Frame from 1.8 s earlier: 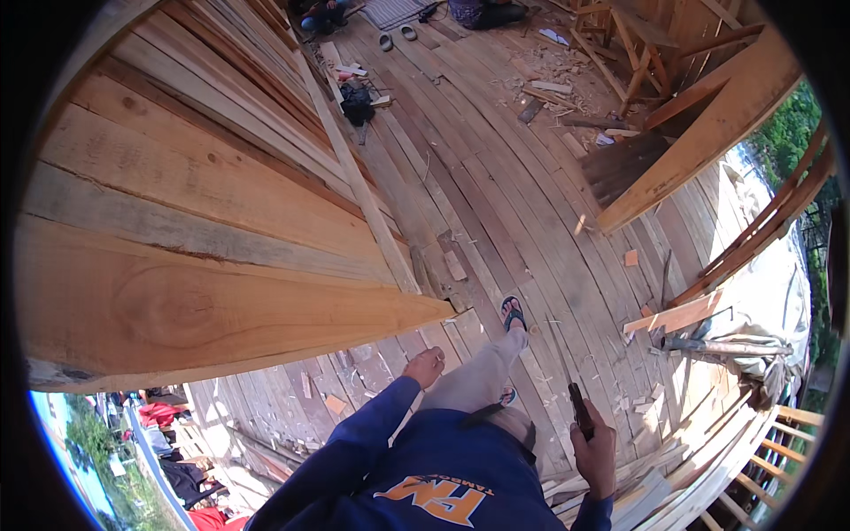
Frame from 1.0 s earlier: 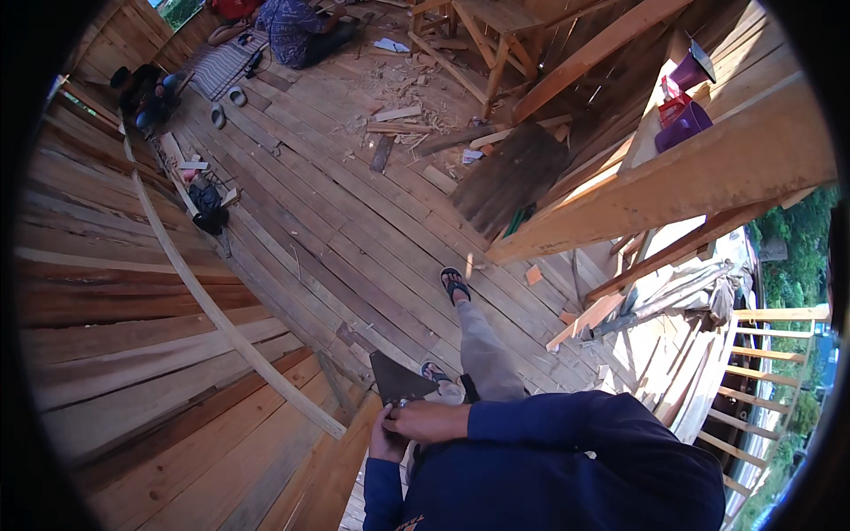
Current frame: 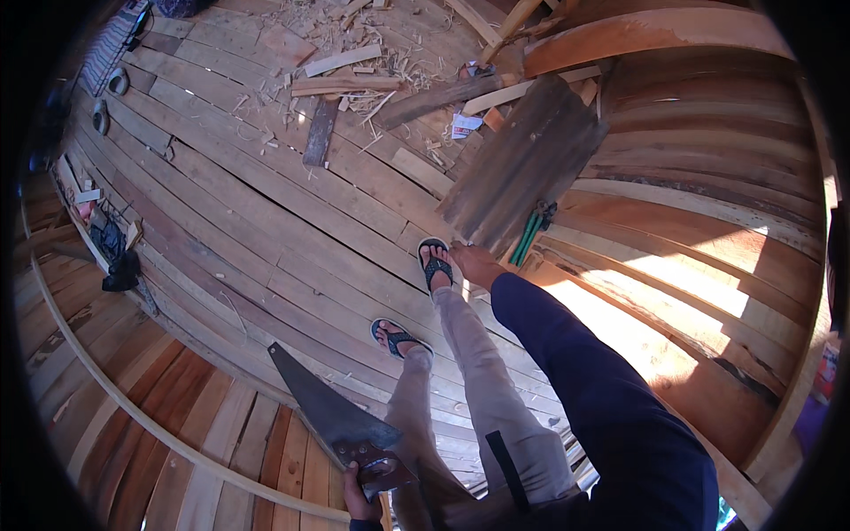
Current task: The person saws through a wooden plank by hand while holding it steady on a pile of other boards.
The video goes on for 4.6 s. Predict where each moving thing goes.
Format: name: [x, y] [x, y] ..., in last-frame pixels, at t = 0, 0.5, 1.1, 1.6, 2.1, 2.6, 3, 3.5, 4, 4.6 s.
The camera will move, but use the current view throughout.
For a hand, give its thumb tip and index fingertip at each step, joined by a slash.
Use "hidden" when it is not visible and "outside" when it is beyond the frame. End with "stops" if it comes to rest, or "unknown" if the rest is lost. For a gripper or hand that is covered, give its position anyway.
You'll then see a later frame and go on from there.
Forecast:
hand saw with dark handle: [339, 422] [364, 396] [374, 387] [367, 377] [357, 370] [337, 373] [323, 407] [314, 383] [361, 443] [379, 464]
dark corrugated metal sheet: [523, 165] [555, 162] [610, 209] [571, 152] [537, 158] stops
left hand: [349, 466]/[364, 457] [366, 448]/[385, 446] [380, 444]/[396, 444] [376, 432]/[396, 425] [382, 428]/[377, 410] [343, 420]/[358, 407] [311, 429]/[338, 416] [308, 407]/[328, 397] [375, 463]/[389, 445] [389, 482]/[396, 461]
right hand: [451, 259]/[449, 255] [503, 237]/[498, 233] [576, 310]/[577, 309] [498, 247]/[500, 247] [466, 252]/[457, 239] [485, 343]/[485, 334] [490, 353]/[491, 341] [513, 317]/[515, 312] [527, 340]/[527, 326] [514, 327]/[516, 310]

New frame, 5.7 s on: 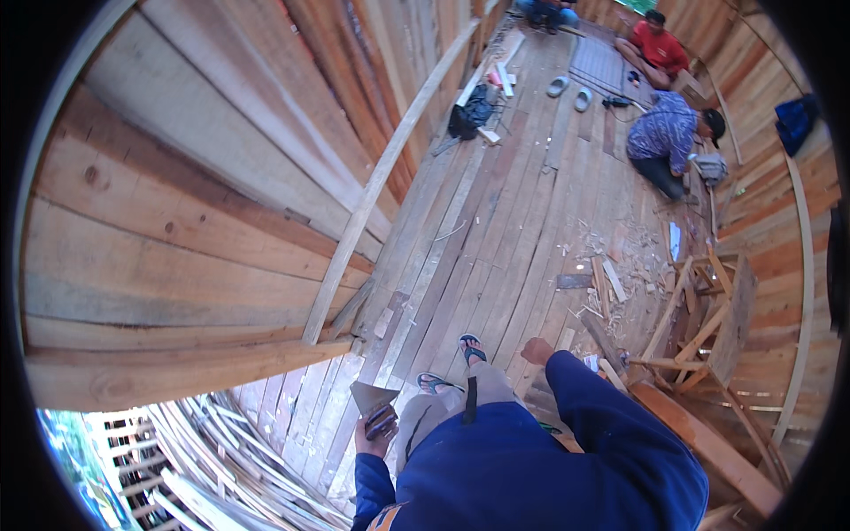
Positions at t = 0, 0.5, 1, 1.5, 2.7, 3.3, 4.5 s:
hand saw with dark handle: [373, 402] [352, 443] [299, 478] [240, 439] [196, 255] [218, 177] [208, 124]
left hand: [363, 417]/[381, 410] [353, 458]/[366, 446] [305, 483]/[312, 475] [239, 447]/[247, 438] [183, 267]/[189, 271] [203, 171]/[205, 164] [229, 132]/[239, 111]
right hand: [522, 355]/[527, 355] [465, 347]/[471, 343] [317, 414]/[320, 409] [235, 401]/[238, 400] [199, 255]/[200, 261] [205, 202]/[205, 208] [176, 148]/[176, 156]

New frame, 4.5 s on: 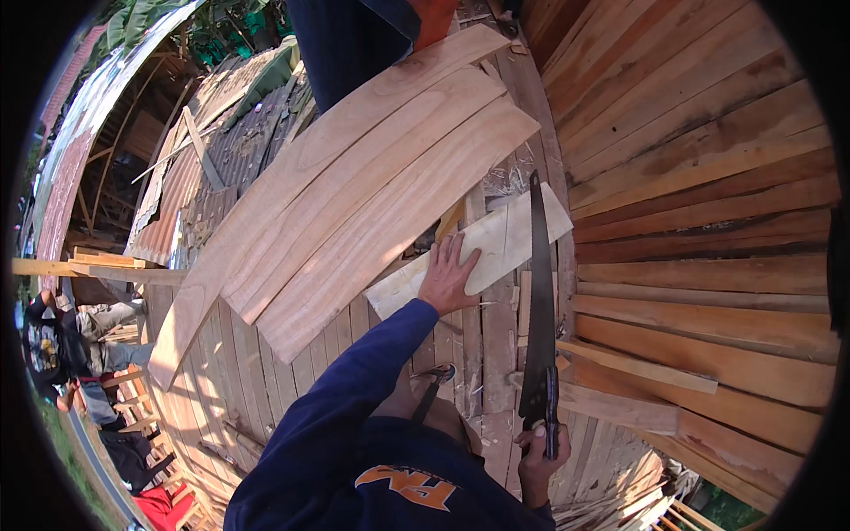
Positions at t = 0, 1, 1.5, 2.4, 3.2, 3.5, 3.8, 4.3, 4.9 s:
hand saw with dark handle: [541, 332] [507, 342] [532, 293] [532, 314] [521, 265] [530, 257] [520, 325] [516, 332] [518, 262]
short pale wooden plank: [475, 252] [491, 253] [496, 249] [493, 252] [487, 247] [498, 251] [492, 253] stops
left hand: [476, 299]/[478, 250] [480, 233]/[467, 213] [484, 234]/[473, 214] [483, 233]/[472, 212] [483, 230]/[473, 210] [485, 233]/[475, 214] [485, 230]/[473, 212] [485, 237]/[476, 217] [491, 239]/[483, 218]
right hand: [540, 427]/[538, 433] [482, 455]/[508, 432] [519, 391]/[541, 359] [523, 390]/[542, 361] [516, 329]/[528, 308] [517, 325]/[531, 304] [511, 399]/[526, 376] [513, 404]/[523, 382] [522, 320]/[531, 302]

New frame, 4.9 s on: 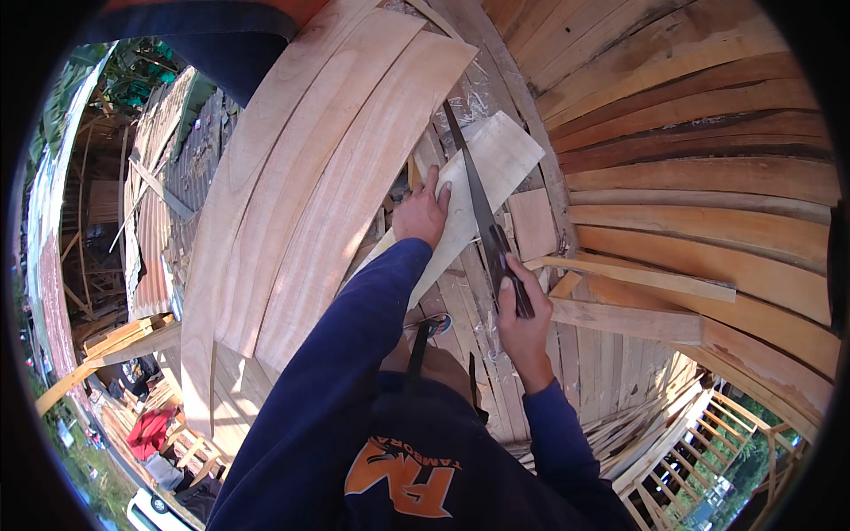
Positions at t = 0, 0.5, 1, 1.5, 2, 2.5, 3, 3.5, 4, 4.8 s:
hand saw with dark handle: [483, 212] [485, 205] [485, 186] [483, 176] [490, 164] [479, 179] [481, 178] [480, 153] [478, 153] [497, 264]
short pale wooden plank: [454, 206] [452, 205] [458, 201] [462, 200] [474, 201] [454, 213] [458, 209] [471, 207] [471, 202] [461, 203]
right hand: [506, 278]/[511, 253] [512, 260]/[516, 238] [504, 241]/[509, 219] [508, 232]/[509, 213] [502, 208]/[506, 192] [509, 196]/[507, 185] [512, 181]/[507, 175] [495, 197]/[498, 184] [492, 203]/[496, 189] [526, 336]/[530, 307]

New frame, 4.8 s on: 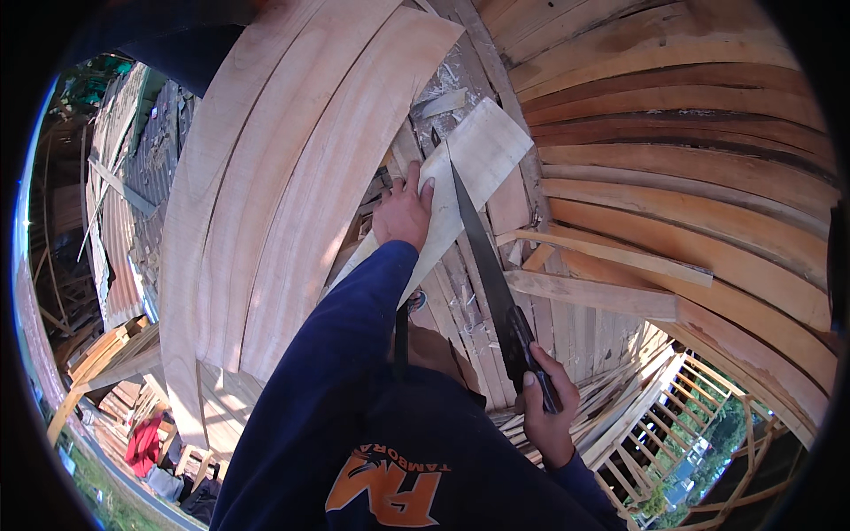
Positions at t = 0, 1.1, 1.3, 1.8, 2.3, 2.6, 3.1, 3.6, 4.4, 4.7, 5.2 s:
hand saw with dark handle: [489, 272] [467, 165] [469, 230] [479, 252] [490, 286] [471, 163] [469, 155] [474, 170] [492, 294] [479, 242] [480, 253]
short pale wooden plank: [441, 196] [446, 194] [431, 194] [432, 195] [432, 197] [441, 197] [446, 197] [443, 197] [434, 195] [424, 202] [421, 201]
left hand: [428, 183]/[410, 163] [433, 179]/[415, 158] [422, 180]/[404, 158] [422, 180]/[404, 158] [420, 176]/[402, 155] [434, 177]/[417, 158] [432, 178]/[416, 158] [430, 176]/[414, 158] [424, 176]/[405, 155] [417, 176]/[399, 155] [415, 174]/[394, 153]
right hand: [521, 344]/[523, 315] [486, 231]/[489, 208] [503, 312]/[507, 282] [507, 328]/[511, 299] [514, 370]/[522, 339] [482, 228]/[486, 205] [478, 215]/[482, 196] [484, 234]/[481, 214] [522, 399]/[521, 377] [496, 322]/[498, 298] [495, 333]/[498, 307]

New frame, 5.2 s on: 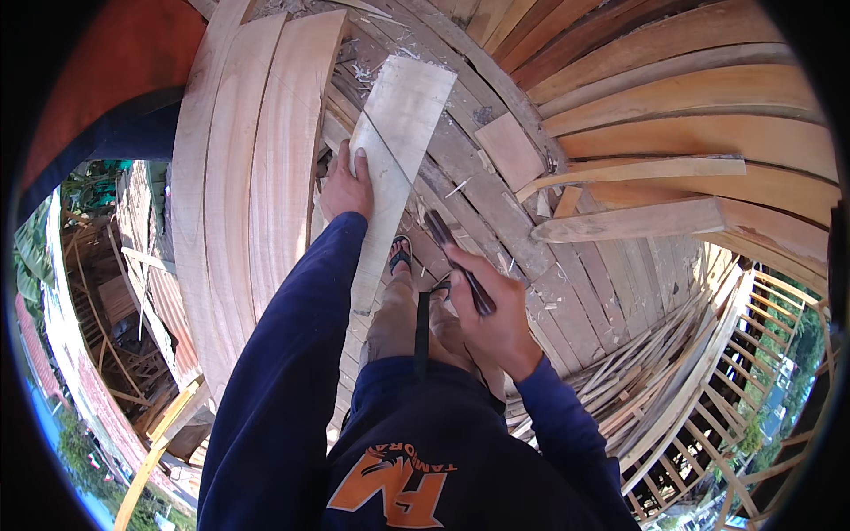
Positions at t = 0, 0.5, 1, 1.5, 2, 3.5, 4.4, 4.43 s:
hand saw with dark handle: [418, 199] [424, 209] [442, 231] [455, 254] [454, 253] [460, 267] [461, 262] [463, 272]
right hand: [463, 283]/[460, 252] [463, 296]/[458, 265] [475, 343]/[475, 311] [493, 360]/[488, 332] [490, 357]/[488, 328] [496, 367]/[497, 340] [485, 367]/[488, 342] [504, 397]/[508, 376]

